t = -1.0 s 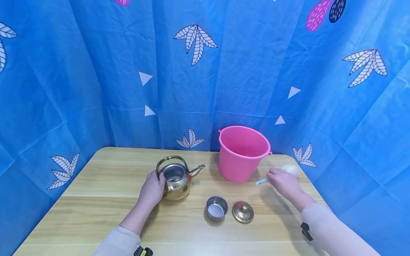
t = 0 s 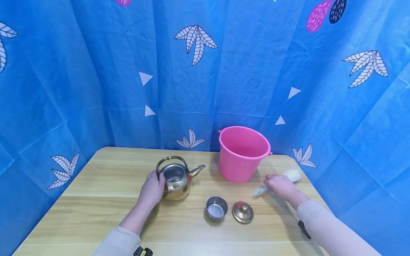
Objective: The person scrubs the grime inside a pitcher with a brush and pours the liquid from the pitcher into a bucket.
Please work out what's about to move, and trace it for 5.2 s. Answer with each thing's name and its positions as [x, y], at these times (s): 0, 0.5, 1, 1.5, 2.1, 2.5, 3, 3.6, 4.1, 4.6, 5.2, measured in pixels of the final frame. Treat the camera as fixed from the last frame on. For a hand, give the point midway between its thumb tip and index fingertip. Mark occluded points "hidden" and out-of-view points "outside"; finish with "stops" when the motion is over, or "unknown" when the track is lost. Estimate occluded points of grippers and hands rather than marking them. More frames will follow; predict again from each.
sponge brush with light blue handle: [278, 183] [277, 184] [276, 184] [276, 185] [277, 185] [278, 188] [279, 188] [280, 190] stops

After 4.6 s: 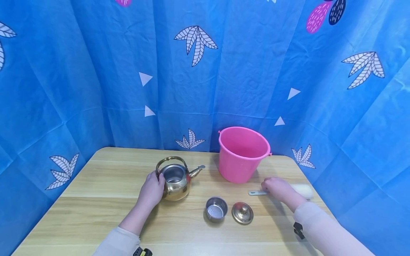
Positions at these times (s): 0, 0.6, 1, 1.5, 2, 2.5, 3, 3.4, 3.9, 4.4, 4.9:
right hand: [265, 193] [266, 193] [264, 191] [260, 189] [253, 185] [245, 182] [238, 180] [229, 178] [216, 175] [205, 171] [201, 168]

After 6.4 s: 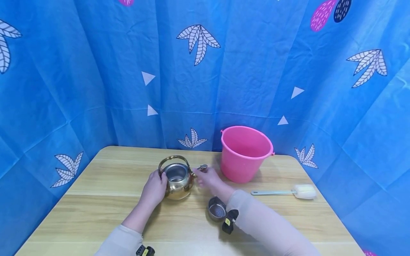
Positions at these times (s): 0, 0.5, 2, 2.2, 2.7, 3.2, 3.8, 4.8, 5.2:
gold metal teapot: [178, 181] [178, 181] [178, 181] [178, 181] [179, 179] [182, 177] [188, 174] [197, 159] [202, 150]
left hand: [160, 173] [160, 172] [161, 174] [161, 174] [163, 172] [167, 169] [172, 166] [181, 151] [187, 144]
right hand: [192, 172] [191, 171] [191, 172] [191, 171] [193, 169] [197, 166] [201, 164] [212, 153] [218, 144]

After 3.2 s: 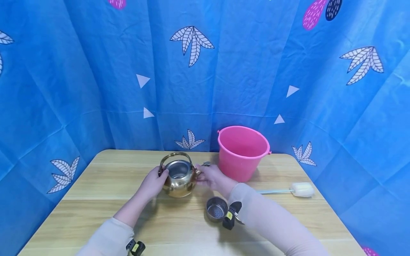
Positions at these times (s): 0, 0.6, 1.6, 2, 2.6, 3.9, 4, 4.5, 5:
gold metal teapot: [179, 178] [185, 175] [193, 160] [198, 151] [208, 142] [228, 130] [229, 131] [233, 130] [237, 128]
left hand: [164, 171] [169, 167] [178, 152] [183, 145] [193, 133] [216, 124] [217, 125] [220, 124] [222, 123]
right hand: [194, 167] [198, 165] [209, 153] [215, 144] [224, 137] [247, 127] [247, 127] [251, 126] [253, 126]

